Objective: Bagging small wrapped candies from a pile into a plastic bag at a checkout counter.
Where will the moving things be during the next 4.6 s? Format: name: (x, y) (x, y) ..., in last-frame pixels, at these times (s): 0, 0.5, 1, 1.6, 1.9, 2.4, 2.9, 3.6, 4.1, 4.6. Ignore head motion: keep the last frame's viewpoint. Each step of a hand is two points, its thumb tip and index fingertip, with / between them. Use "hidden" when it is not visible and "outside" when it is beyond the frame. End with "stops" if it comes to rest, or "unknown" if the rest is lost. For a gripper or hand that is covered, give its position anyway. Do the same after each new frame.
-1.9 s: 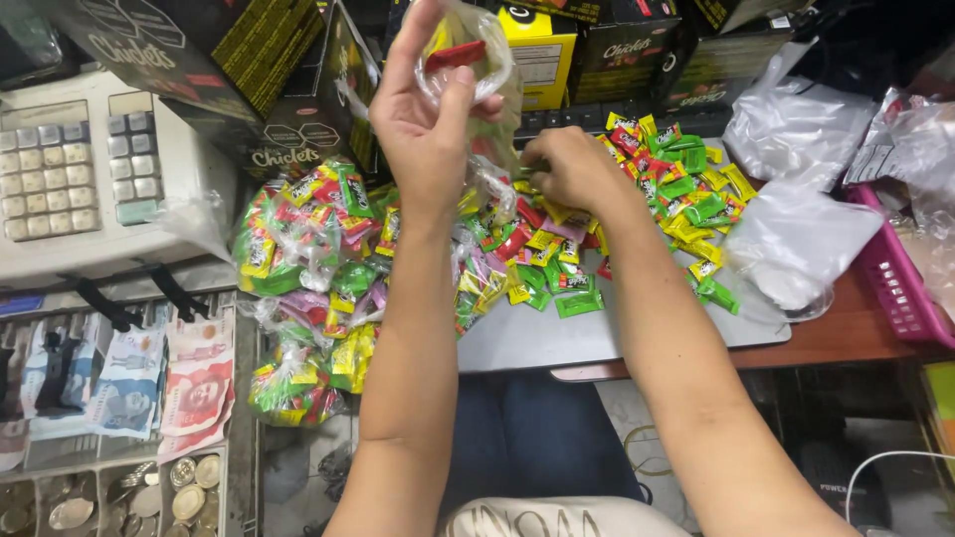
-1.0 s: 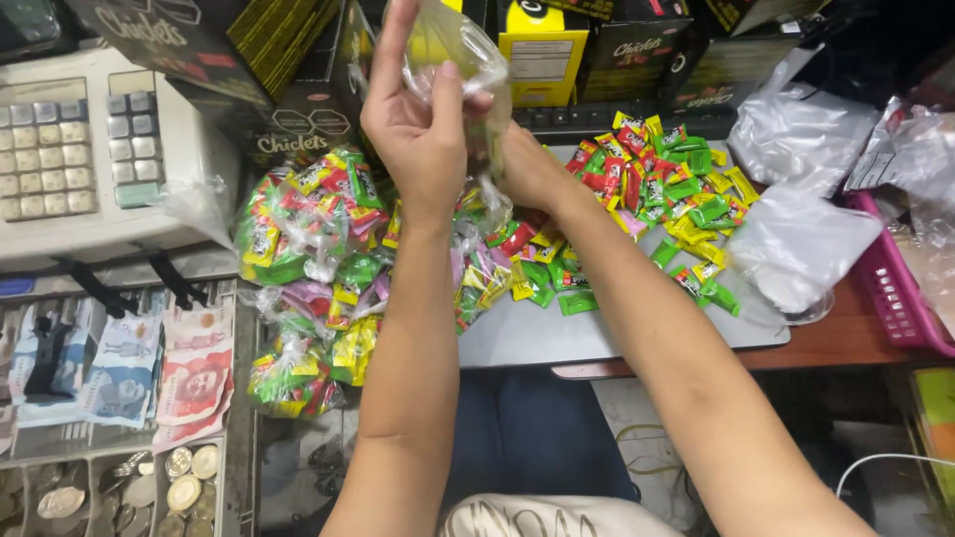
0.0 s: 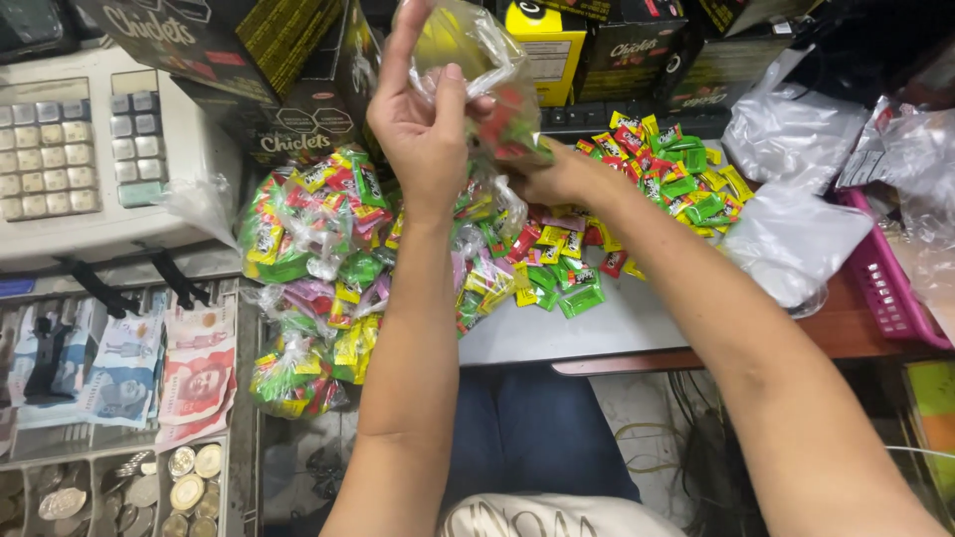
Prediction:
clear plastic bag: (485, 82) (508, 100) (521, 102) (515, 81) (513, 78) (508, 83) (486, 68) (518, 80) (525, 96) (506, 77)
small bunch of green-wrapped candies: hidden (569, 98) (524, 96) hidden hidden hidden hidden hidden hidden hidden
small bunch of yellow-wrapped candies: hidden hidden hidden hidden hidden hidden hidden (595, 59) (528, 78) hidden
left hand: (454, 67)/(412, 2) (507, 111)/(493, 23) (529, 125)/(520, 32) (500, 100)/(474, 16) (496, 91)/(466, 14) (501, 104)/(476, 17) (475, 74)/(433, 9) (515, 110)/(493, 19) (521, 119)/(502, 25) (500, 94)/(463, 12)
right hand: (515, 180)/(505, 178) (587, 94)/(580, 82) (548, 79)/(537, 64) (591, 93)/(584, 90) (568, 103)/(577, 104) (592, 78)/(600, 81) (540, 141)/(527, 128) (584, 71)/(577, 44) (535, 53)/(534, 25) (550, 28)/(552, 30)

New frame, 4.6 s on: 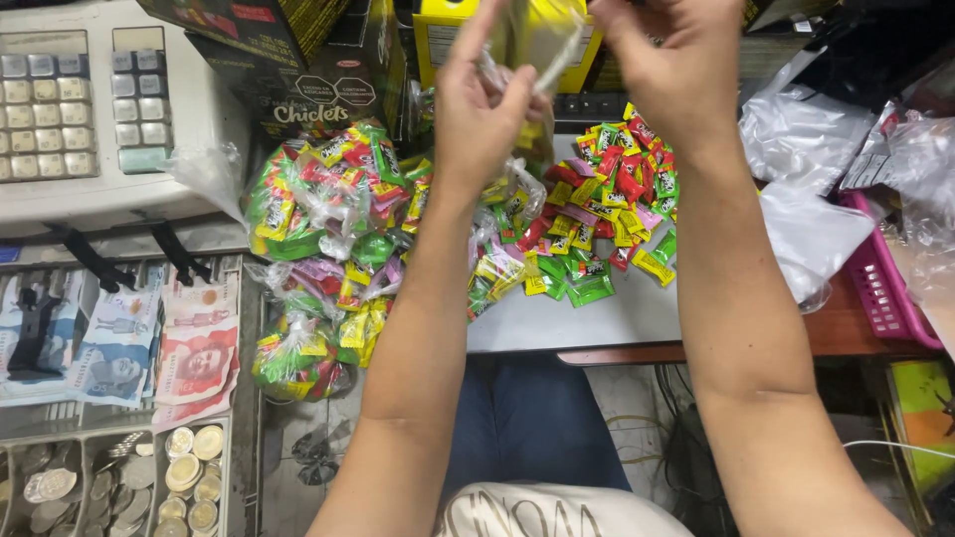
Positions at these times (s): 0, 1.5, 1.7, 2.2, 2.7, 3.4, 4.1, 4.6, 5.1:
clear plastic bag: (537, 63) (558, 83) (552, 85) (556, 83) (570, 95) (565, 92) (577, 100) (564, 100) (570, 93)
bunch of red and yellow candies: hidden hidden hidden (627, 160) (632, 45) hidden hidden hidden hidden
bunch of yellow and red candies: hidden hidden hidden hidden hidden hidden (655, 49) (569, 78) hidden
left hand: (528, 80)/outside (557, 107)/(537, 12) (555, 107)/(534, 16) (551, 104)/(532, 17) (565, 125)/(565, 31) (561, 114)/(546, 23) (566, 125)/(567, 32) (562, 120)/(556, 26) (559, 118)/(555, 28)
right hand: (589, 14)/(592, 15) (559, 7)/outside (569, 34)/(586, 14) (614, 174)/(610, 162) (634, 40)/(665, 19) (620, 78)/(627, 45) (650, 60)/(658, 14) (595, 70)/(598, 53) (624, 179)/(624, 154)

